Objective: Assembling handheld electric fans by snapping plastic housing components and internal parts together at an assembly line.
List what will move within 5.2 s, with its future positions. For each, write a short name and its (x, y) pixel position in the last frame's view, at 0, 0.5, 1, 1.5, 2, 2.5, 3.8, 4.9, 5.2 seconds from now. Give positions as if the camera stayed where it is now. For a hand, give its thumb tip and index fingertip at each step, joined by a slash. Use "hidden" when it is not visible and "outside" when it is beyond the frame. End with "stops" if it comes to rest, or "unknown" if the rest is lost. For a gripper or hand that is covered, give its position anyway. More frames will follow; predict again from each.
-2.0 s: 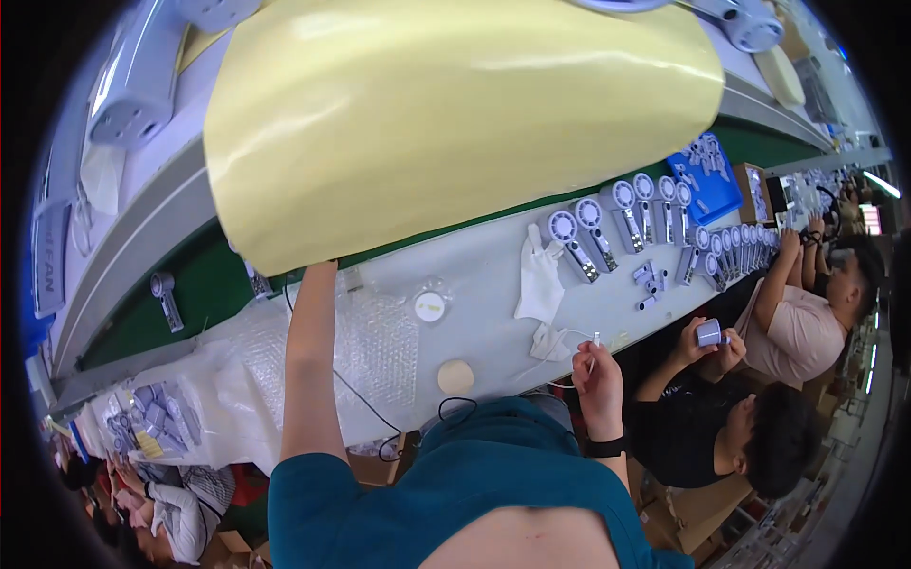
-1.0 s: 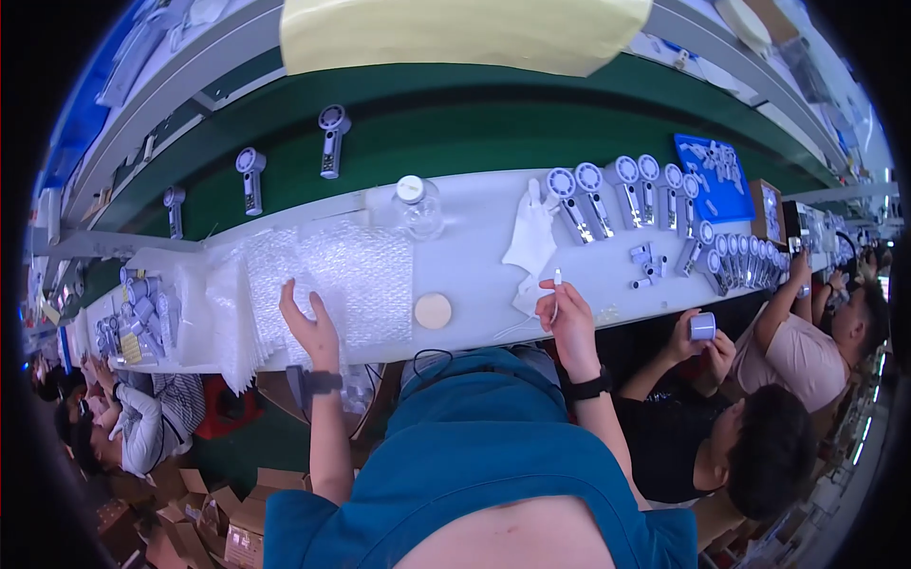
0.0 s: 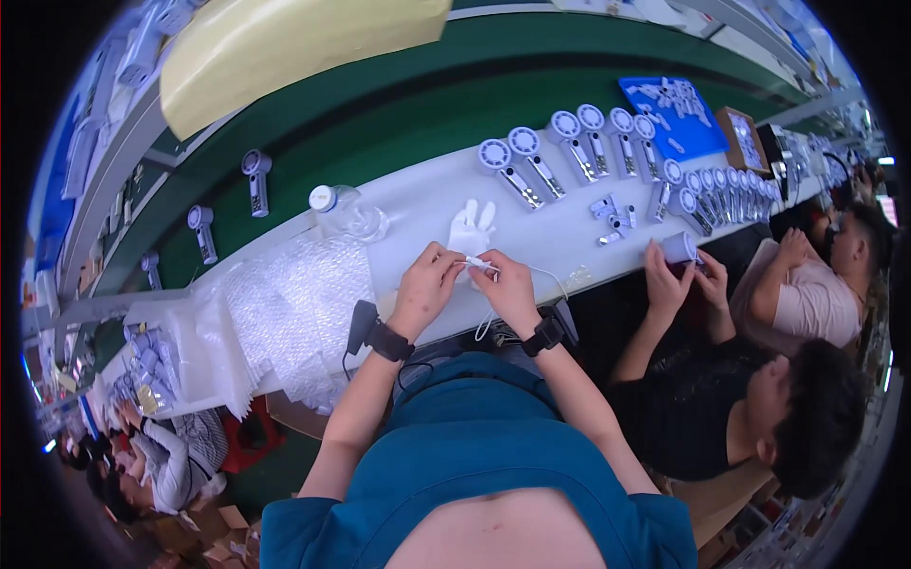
white charging cable: (491, 269) (422, 320) (433, 338) (456, 351) (472, 341) (526, 252) (457, 266) stops
white fabric glove: (471, 236) (421, 254) (434, 245) (435, 271) (433, 273) (452, 288) (500, 262) (472, 212) (463, 207)
left hand: (460, 268)/(460, 261) (420, 273)/(432, 273) (440, 222)/(435, 197) (473, 244)/(471, 224) (466, 257)/(465, 230) (416, 298)/(438, 290) (482, 327)/(487, 321) (501, 299)/(501, 296) (520, 291)/(520, 285)
right hand: (474, 271)/(482, 264) (446, 316)/(446, 306) (456, 328)/(455, 320) (456, 341)/(455, 333) (453, 334)/(455, 329) (501, 240)/(503, 248) (526, 247)/(495, 232) (469, 198)/(448, 192) (417, 191)/(412, 162)

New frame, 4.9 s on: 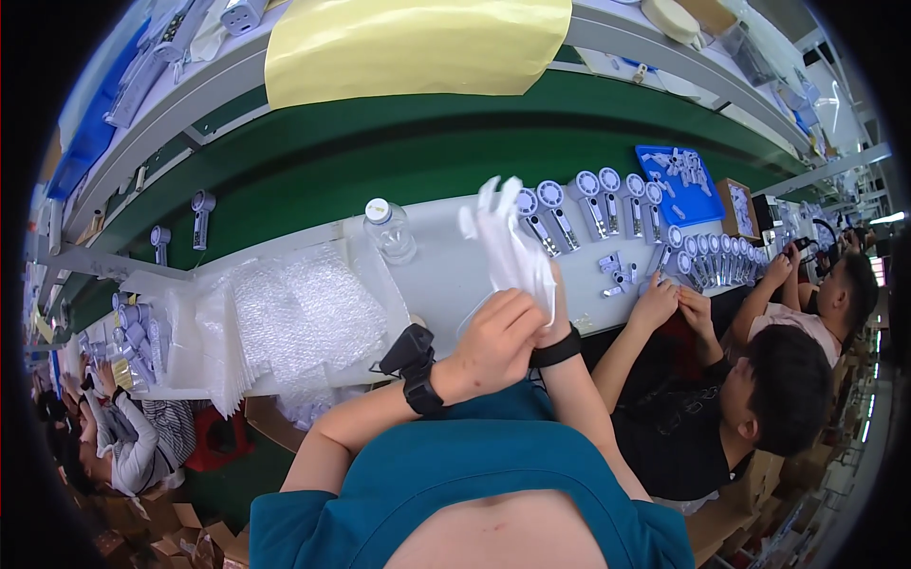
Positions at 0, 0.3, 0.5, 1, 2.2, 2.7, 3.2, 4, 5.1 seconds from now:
white fabric glove: (508, 249) (501, 243) (530, 249) (575, 283) (524, 314) (528, 290) (544, 301) (520, 316) (565, 291)
left hand: (533, 327)/(537, 324) (548, 323)/(551, 317) (531, 337)/(544, 322) (526, 303)/(527, 306) (526, 305)/(524, 289) (513, 336)/(513, 335) (543, 354)/(552, 352) (479, 256)/(472, 242) (560, 361)/(559, 350)
right hand: (505, 236)/(486, 228) (462, 221)/(457, 194) (496, 242)/(501, 199) (548, 269)/(546, 226) (527, 307)/(511, 309) (547, 299)/(537, 285) (530, 282)/(514, 259) (550, 273)/(528, 251) (591, 259)/(562, 240)

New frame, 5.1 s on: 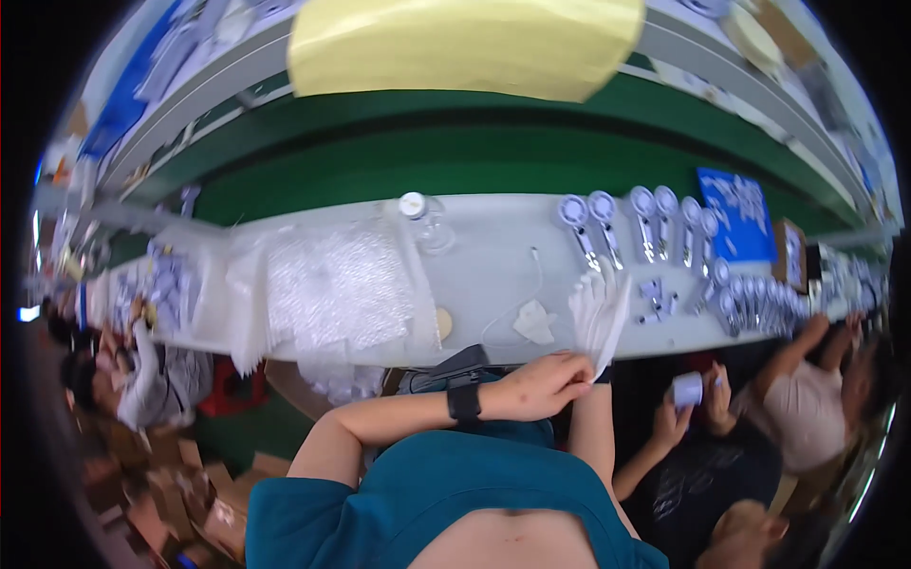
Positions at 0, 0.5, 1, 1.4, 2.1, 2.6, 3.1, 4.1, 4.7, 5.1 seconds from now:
stack of bubble wrap bags: (339, 289) (339, 289) (351, 268) (348, 257) (341, 269) (311, 278) (232, 272) (226, 281) (219, 280) (219, 280)
second stack of bubble wrap bags: (248, 306) (248, 306) (248, 306) (248, 306) (257, 307) (222, 285) (214, 288) (206, 286) (189, 286) hidden
clear plastic bottle with white cap: (427, 223) (427, 223) (427, 223) (427, 223) (427, 223) (427, 223) (427, 223) (388, 227) (228, 292) (222, 294)
left hand: (577, 388)/(579, 376) (362, 312)/(335, 294) (356, 301)/(342, 293) (344, 297)/(326, 273) (305, 313)/(266, 281) (220, 295)/(206, 274) (230, 302)/(198, 272) (232, 306)/(196, 271) (189, 318)/(173, 309) (346, 344)/(342, 329)
right hand: (633, 286)/(608, 259) (413, 296)/(420, 292) (364, 290)/(397, 272) (355, 287)/(375, 280) (353, 273)/(351, 272) (329, 279)/(324, 283) (245, 290)/(262, 298) (418, 227)/(416, 220) (247, 306)/(243, 275) (360, 311)/(365, 293)

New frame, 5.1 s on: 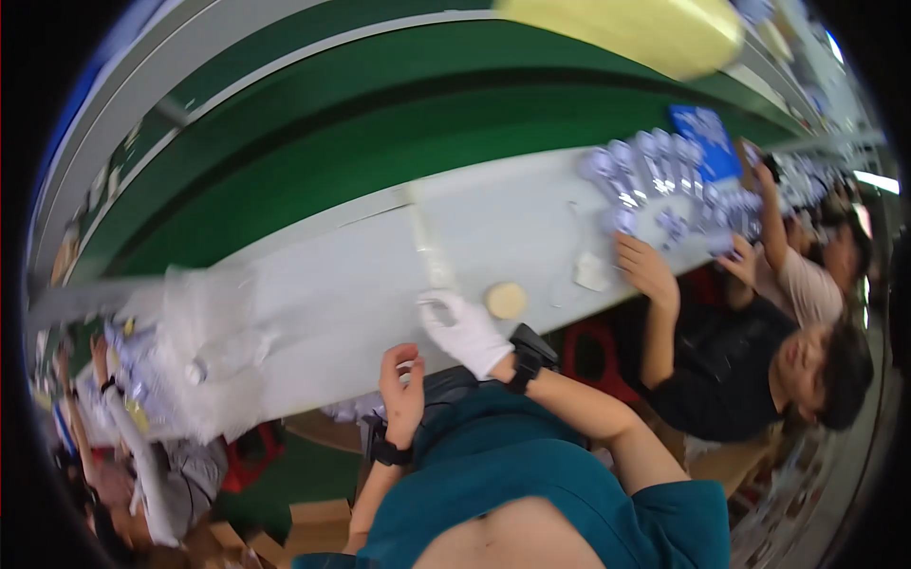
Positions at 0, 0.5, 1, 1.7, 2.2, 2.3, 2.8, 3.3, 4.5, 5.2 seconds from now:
white charging cable: (566, 280) (566, 280) (593, 269) (569, 291) (534, 272) (505, 248) stops
round beige sponge: (505, 300) (441, 270) (379, 258) stops
small crumpled white cloth: (591, 272) (591, 272) (592, 278) (540, 307) (513, 270) (514, 285) stops
lavender handheld fan: hidden (627, 232) (627, 232) (627, 232) (627, 232) (610, 233) (653, 263) (688, 304) (662, 252) (649, 269)
small lavender handle cover with black button: hidden hidden hidden hidden hidden hidden hidden (652, 220) (637, 263) (617, 279)
left hand: (416, 360)/(403, 345) (445, 290)/(436, 251) (600, 305)/(605, 275) (528, 298)/(533, 294) (547, 261)/(548, 252) (587, 272)/(583, 262) (661, 246)/(647, 210) (650, 224)/(649, 214) (634, 280)/(630, 248) (618, 301)/(610, 276)
right hand: (428, 317)/(425, 296) (584, 316)/(588, 306) (631, 277)/(633, 269) (641, 309)/(637, 304) (632, 248)/(637, 244) (607, 249)/(616, 247) (648, 266)/(642, 264) (689, 308)/(668, 315) (670, 256)/(617, 245) (657, 276)/(609, 266)

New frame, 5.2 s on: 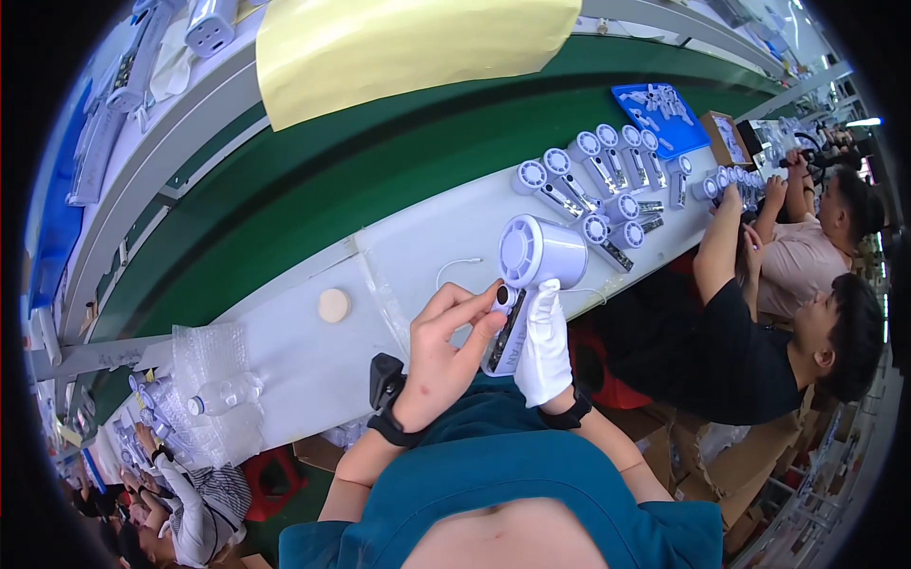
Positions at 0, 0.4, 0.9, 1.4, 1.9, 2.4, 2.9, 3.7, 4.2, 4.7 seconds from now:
lavender handheld fan: (528, 284) (565, 296) (569, 297) (567, 280) (572, 284) (551, 303) (555, 309) (517, 351) (518, 386) (511, 405)
small lavender handle cover with black button: (504, 299) (548, 315) (557, 317) (557, 309) (553, 308) (548, 334) (557, 340) (511, 352) (513, 385) (506, 406)
left hand: (508, 322)/(497, 297) (531, 332)/(528, 311) (534, 341)/(531, 321) (533, 292)/(522, 289) (530, 327)/(526, 320) (527, 312)/(518, 308) (549, 354)/(531, 302) (518, 363)/(501, 332) (518, 409)/(512, 375) (521, 421)/(518, 384)
right hand: (548, 289)/(506, 286) (578, 285)/(541, 294) (565, 284)/(543, 289) (551, 282)/(538, 279) (570, 275)/(545, 285) (547, 298)/(522, 305) (561, 301)/(530, 311) (529, 362)/(518, 317) (534, 396)/(525, 364) (531, 400)/(526, 384)

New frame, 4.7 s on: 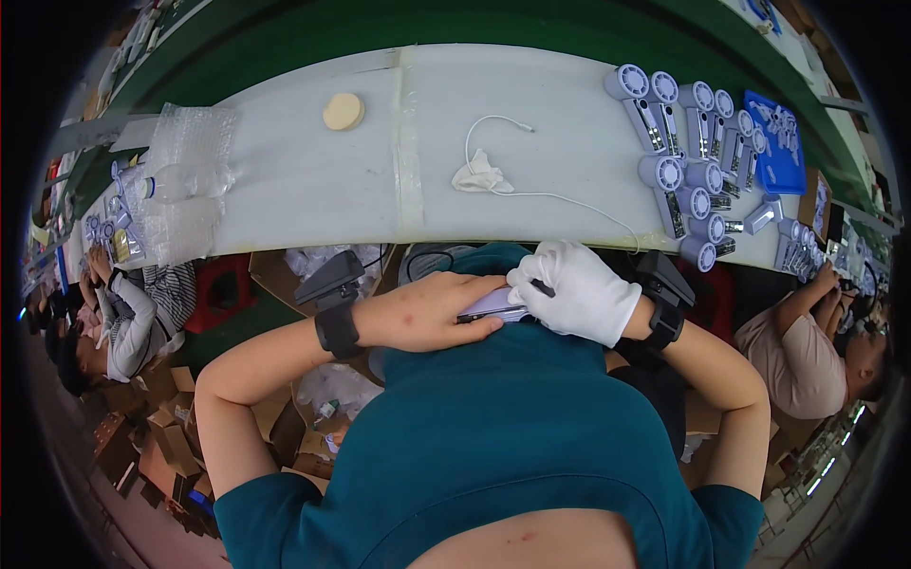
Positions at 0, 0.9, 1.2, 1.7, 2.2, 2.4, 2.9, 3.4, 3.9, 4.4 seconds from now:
lavender handheld fan: (497, 303) (608, 91) (609, 79) stops
lavender handheld fan: (706, 252) (696, 262) (721, 251) (762, 255) (733, 197) (713, 165) (678, 138) (702, 156) (687, 162) (656, 162)
small lavender handle cover with black button: (491, 300) (607, 96) (622, 99) stops
small lavender handle cover with black button: hidden hidden hidden hidden (685, 207) (649, 185) (610, 140) (631, 154) (616, 169) (596, 177)
left hand: (495, 328)/(512, 283) (587, 106)/(557, 117) (631, 172)/(628, 168) (657, 158)/(659, 157) (665, 197)/(693, 188) (641, 187)/(665, 161) (619, 153)/(613, 132) (633, 168)/(631, 144) (603, 191)/(601, 171) (583, 201)/(583, 185)
right hand: (519, 309)/(521, 287) (700, 260)/(701, 250) (704, 266)/(707, 259) (761, 274)/(739, 243) (738, 205)/(694, 181) (718, 177)/(667, 155) (662, 142)/(649, 130) (678, 161)/(674, 142) (673, 166)/(657, 150) (663, 167)/(633, 150)

